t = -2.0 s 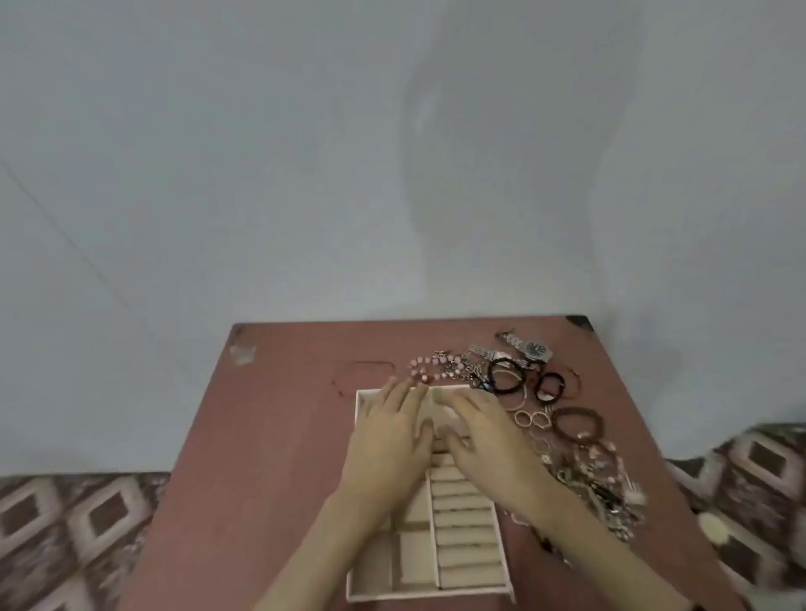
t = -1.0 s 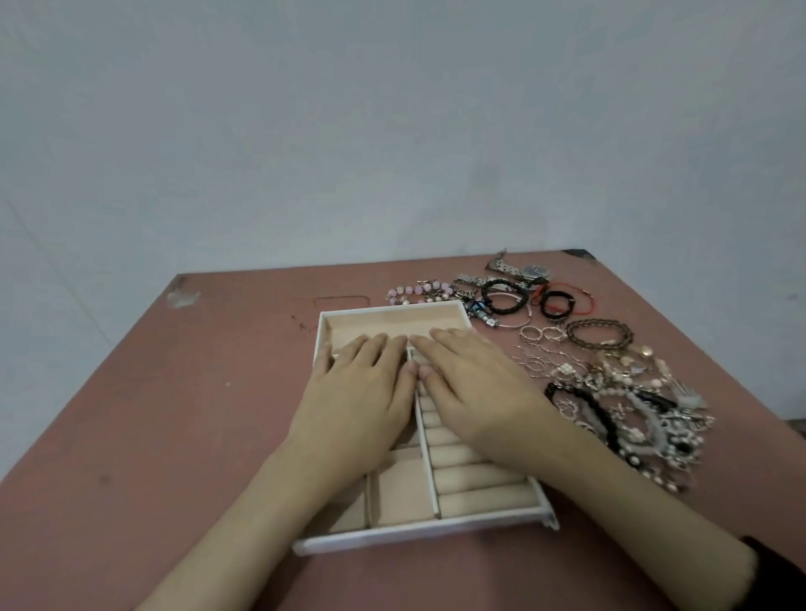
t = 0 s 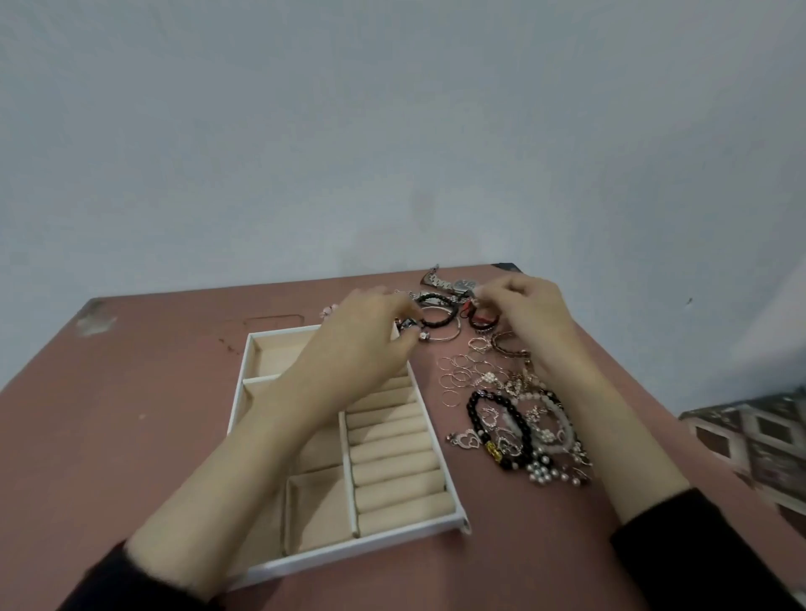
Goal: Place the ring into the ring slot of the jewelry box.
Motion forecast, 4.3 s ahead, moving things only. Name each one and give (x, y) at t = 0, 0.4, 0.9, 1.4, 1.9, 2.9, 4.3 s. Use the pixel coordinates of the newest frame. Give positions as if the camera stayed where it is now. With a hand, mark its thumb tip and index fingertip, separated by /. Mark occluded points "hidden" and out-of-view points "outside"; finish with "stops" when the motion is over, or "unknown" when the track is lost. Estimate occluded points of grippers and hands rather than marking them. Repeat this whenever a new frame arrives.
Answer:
chunky ornate ring: (470, 297) (500, 281) (441, 291) (417, 314) (401, 328) (390, 369) hidden
wide ridged ring: (479, 343) (445, 332) (389, 314) (367, 372) (362, 373) (356, 377) (356, 377)
left hand: (417, 317)/(424, 308) (494, 342)/(479, 331) (395, 321)/(396, 326) (371, 367)/(372, 367) (366, 368)/(373, 363) (325, 339)/(352, 338) (459, 363)/(455, 359)
right hand: (473, 288)/(472, 297) (508, 278)/(498, 279) (450, 282)/(444, 288) (418, 303)/(414, 311) (403, 317)/(397, 320) (380, 363)/(380, 371) (473, 304)/(462, 306)

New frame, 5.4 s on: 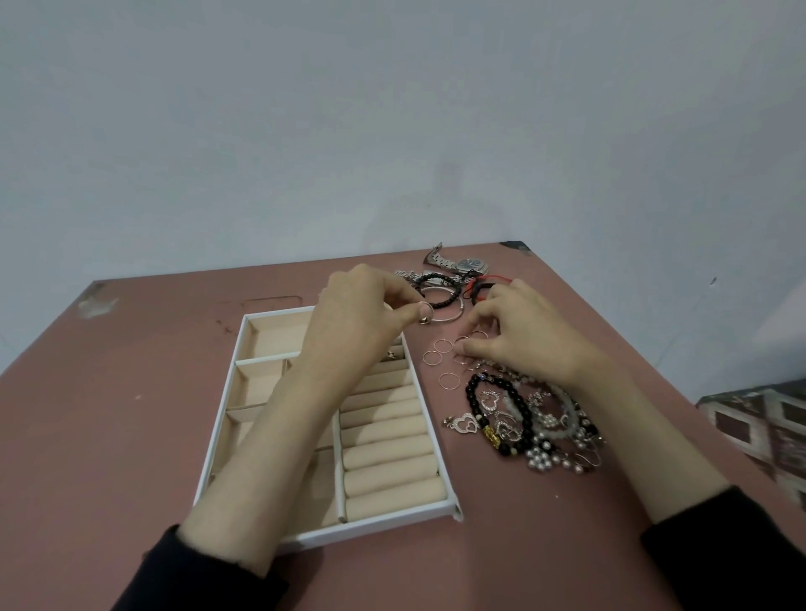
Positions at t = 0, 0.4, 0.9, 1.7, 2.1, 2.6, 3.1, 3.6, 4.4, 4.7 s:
thin metal ring: (424, 311) (424, 309) (357, 358) (357, 385) (357, 390) stops
thin metal ring: (461, 345) (461, 335) (388, 318) (385, 330) (381, 338) (366, 373) (366, 388) stops
left hand: (433, 300)/(429, 302) (434, 301)/(430, 302) (371, 359)/(359, 361) (361, 380)/(369, 378) (353, 381)/(369, 385) (314, 330)/(340, 328) (316, 329)/(338, 326) (317, 328)/(339, 325) (444, 336)/(452, 321) (447, 347)/(448, 332)
right hand: (445, 347)/(452, 340) (454, 330)/(457, 334) (384, 310)/(387, 309) (378, 322)/(380, 321) (373, 330)/(377, 329) (363, 374)/(365, 371) (367, 389)/(363, 389) (371, 388)/(364, 384) (471, 294)/(465, 292) (468, 292)/(461, 294)

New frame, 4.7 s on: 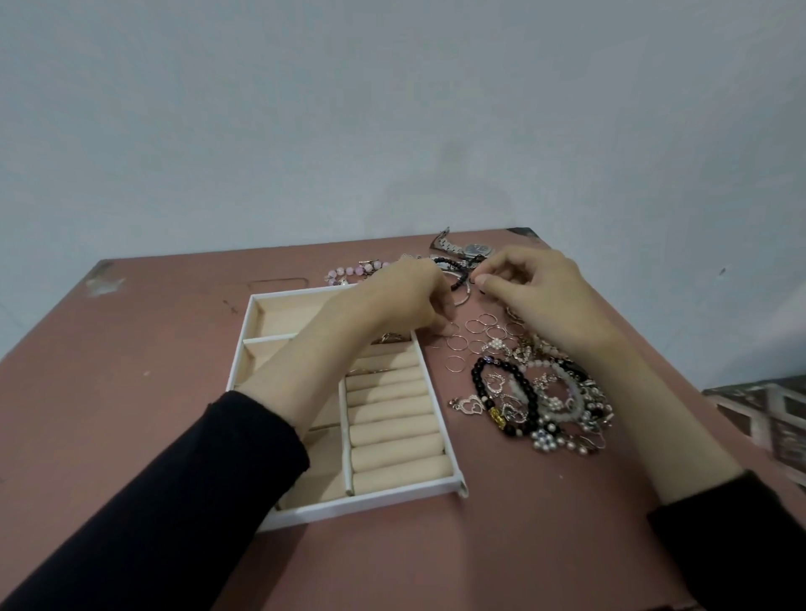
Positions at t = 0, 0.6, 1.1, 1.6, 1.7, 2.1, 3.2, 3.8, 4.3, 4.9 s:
thin metal ring: (447, 328) (448, 305) (432, 296) (418, 298) (418, 298) (388, 318) (358, 334) (360, 351) (362, 382) (359, 388)
thin metal ring: (456, 341) (456, 341) (455, 345) (455, 345) (455, 344) (447, 329) (407, 358) (406, 365) stops
left hand: (454, 330)/(455, 316) (448, 311)/(448, 298) (441, 305)/(436, 293) (428, 306)/(426, 297) (426, 306)/(425, 298) (399, 321)/(400, 316) (370, 332)/(366, 331) (372, 349)/(369, 344) (374, 382)/(380, 376) (361, 384)/(374, 383)
right hand: (476, 275)/(469, 276) (459, 326)/(459, 315) (446, 349)/(458, 344) (447, 348)/(453, 340) (447, 350)/(455, 342) (438, 330)/(441, 321) (398, 360)/(401, 356) (408, 311)/(407, 318) stops

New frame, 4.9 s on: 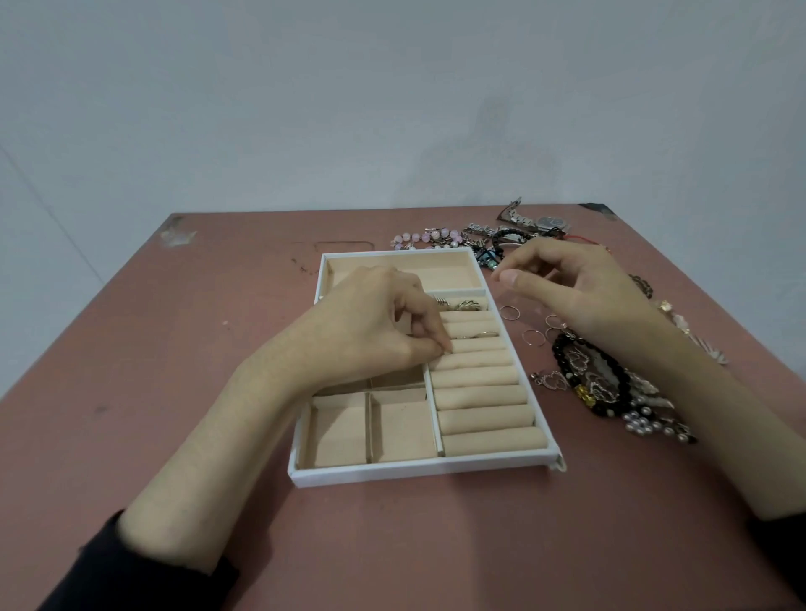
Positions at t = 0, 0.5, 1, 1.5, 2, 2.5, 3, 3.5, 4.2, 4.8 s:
thin metal ring: (534, 338) (534, 338) (534, 338) (538, 339) (560, 262) (563, 265) (512, 300) (513, 298) (512, 300) (492, 330)
thin metal ring: (510, 312) (510, 312) (510, 312) (510, 312) (510, 314) (511, 311) (478, 329) (469, 344) (469, 348) (464, 349)
left hand: (443, 349)/(459, 348) (483, 305)/(493, 299) (519, 306)/(532, 294) (518, 282)/(529, 275) (520, 315)/(520, 293) (519, 306)/(524, 289) (488, 331)/(484, 324) (478, 339)/(482, 336) (471, 345)/(487, 342) (435, 288)/(464, 294)
right hand: (497, 272)/(492, 279) (546, 260)/(541, 258) (526, 346)/(532, 332) (527, 345)/(539, 335) (559, 257)/(581, 255) (564, 261)/(588, 258) (506, 302)/(519, 295) (503, 302)/(518, 297) (503, 302)/(520, 295) (483, 329)/(501, 329)

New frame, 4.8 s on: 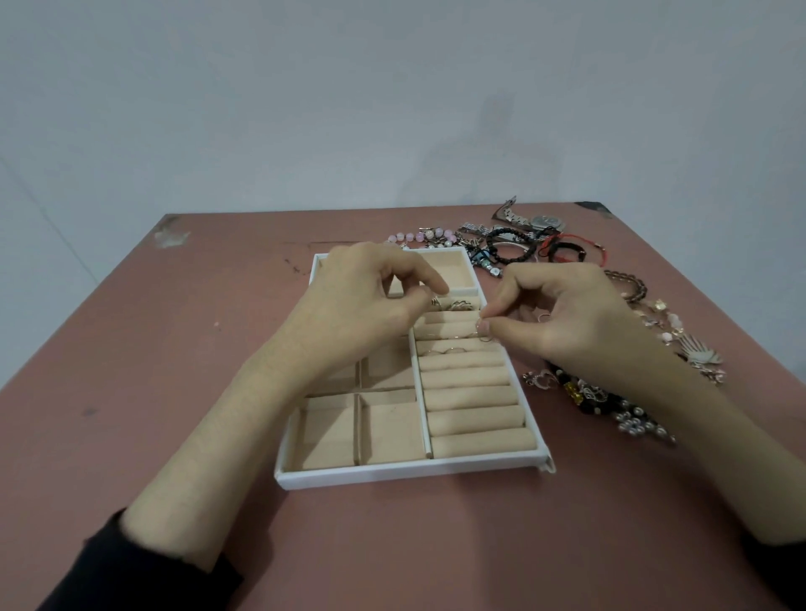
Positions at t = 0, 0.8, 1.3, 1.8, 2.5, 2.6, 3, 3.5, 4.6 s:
thin metal ring: (484, 330) (476, 347) stops
thin metal ring: hidden hidden hidden hidden hidden hidden (543, 293) (517, 282) (439, 322)
thin metal ring: hidden hidden hidden hidden hidden hidden (566, 296) (548, 300) (474, 289)
left hand: (425, 288)/(454, 294) (425, 290)/(453, 295) (421, 288)/(451, 294) (423, 285)/(449, 290) (553, 318)/(560, 300) (553, 323)/(562, 306) (544, 310)/(546, 297) (528, 278)/(524, 275) (450, 322)/(443, 322)
right hand: (474, 329)/(491, 330) (481, 344)/(480, 349) (488, 341)/(485, 342) (483, 322)/(477, 324) (588, 231)/(577, 228) (583, 233)/(575, 230) (582, 244)/(573, 236) (536, 293)/(551, 285) (471, 285)/(467, 283)

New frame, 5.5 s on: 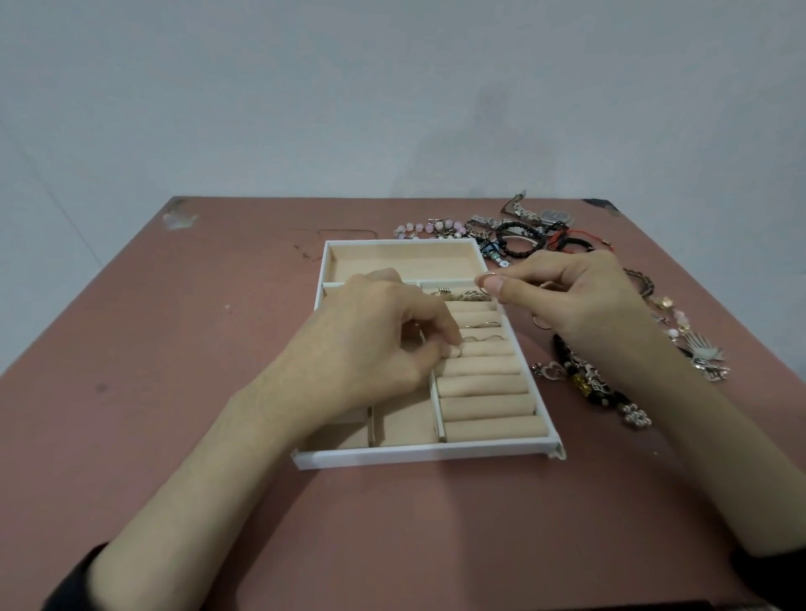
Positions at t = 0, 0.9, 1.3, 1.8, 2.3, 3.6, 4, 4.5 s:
thin metal ring: (486, 282) (493, 287) (476, 343) (469, 351) (478, 353) hidden hidden (478, 354)
thin metal ring: hidden hidden hidden hidden hidden (540, 320) (536, 297) (497, 286)
left hand: (454, 342)/(466, 343) (411, 278)/(421, 259) (411, 279)/(420, 258) (385, 286)/(413, 264) (385, 288)/(415, 269) (553, 321)/(553, 299) (547, 305)/(551, 290) (515, 283)/(516, 284)
right hand: (487, 280)/(480, 276) (497, 289)/(485, 280) (467, 345)/(460, 330) (468, 344)/(451, 345) (478, 348)/(473, 346) (578, 248)/(565, 247) (576, 257)/(569, 250) (524, 294)/(533, 281)

